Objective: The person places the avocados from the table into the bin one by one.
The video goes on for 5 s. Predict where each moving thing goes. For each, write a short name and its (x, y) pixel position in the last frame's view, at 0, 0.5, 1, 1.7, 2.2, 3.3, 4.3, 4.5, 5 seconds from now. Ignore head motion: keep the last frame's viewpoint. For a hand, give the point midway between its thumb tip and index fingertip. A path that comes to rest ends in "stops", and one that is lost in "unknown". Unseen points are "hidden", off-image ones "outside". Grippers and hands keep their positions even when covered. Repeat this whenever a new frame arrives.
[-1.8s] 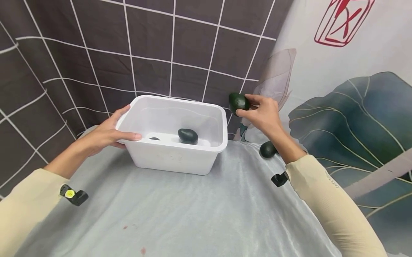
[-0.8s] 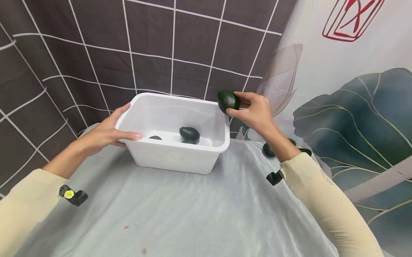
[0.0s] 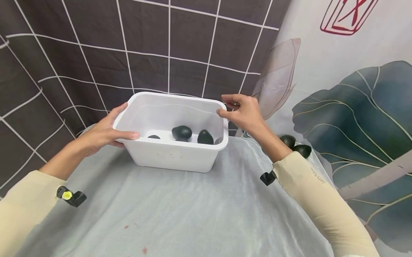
right hand: (223, 104) (233, 106) (239, 110) (247, 117) (255, 123) (269, 132) (292, 136) (295, 137) (301, 143)

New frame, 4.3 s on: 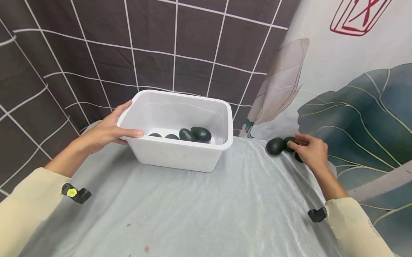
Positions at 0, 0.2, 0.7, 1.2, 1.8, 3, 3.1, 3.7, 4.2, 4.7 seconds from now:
dark green avocado: (301, 156) (301, 156) (301, 156) (304, 155) (305, 154) (309, 155) (311, 154) (314, 147) (309, 140) (300, 135)
right hand: (297, 137) (300, 139) (306, 145) (311, 148) (310, 154) (313, 152) (314, 151) (314, 143) (310, 136) (300, 130)

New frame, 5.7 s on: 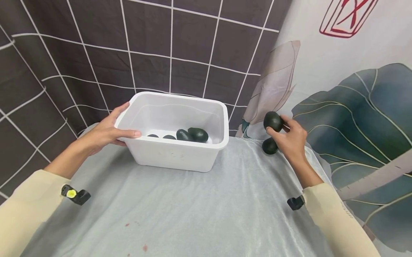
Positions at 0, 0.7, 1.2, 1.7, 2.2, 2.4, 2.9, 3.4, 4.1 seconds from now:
dark green avocado: (273, 122) (263, 116) (256, 111) (248, 108) (239, 103) (235, 101) (225, 103) (213, 112) (208, 139)
right hand: (277, 121) (268, 115) (260, 111) (252, 107) (243, 102) (239, 101) (229, 102) (222, 104) (228, 107)

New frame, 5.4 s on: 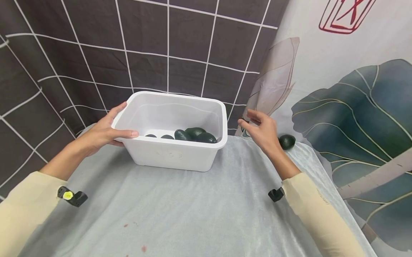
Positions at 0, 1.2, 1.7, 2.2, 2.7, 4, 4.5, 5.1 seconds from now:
dark green avocado: (267, 145) (267, 145) (267, 145) (267, 145) (270, 142) (269, 138) (269, 134) (267, 128)
right hand: (246, 116) (264, 127) (272, 132) (277, 138) (275, 142) (274, 140) (274, 135) (274, 128)

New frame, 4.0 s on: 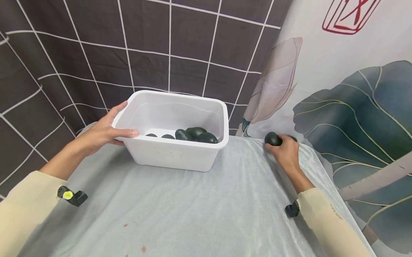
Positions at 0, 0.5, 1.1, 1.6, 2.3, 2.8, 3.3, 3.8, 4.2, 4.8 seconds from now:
dark green avocado: (273, 140) (273, 136) (272, 129) (271, 123) (267, 116) (260, 112) (251, 108) (243, 104) (236, 104) (225, 104)
right hand: (275, 141) (276, 136) (276, 128) (275, 122) (270, 115) (263, 111) (255, 107) (246, 104) (239, 103) (228, 104)

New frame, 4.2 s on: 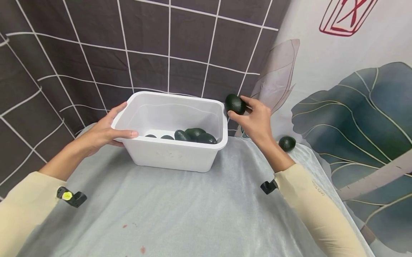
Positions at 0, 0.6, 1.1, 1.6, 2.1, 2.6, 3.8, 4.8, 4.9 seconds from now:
dark green avocado: (235, 105) (224, 105) (217, 107) (193, 131) stops
right hand: (238, 104) (227, 104) (220, 106) (221, 108) (225, 109) (230, 111) (244, 119) (258, 128) (260, 128)

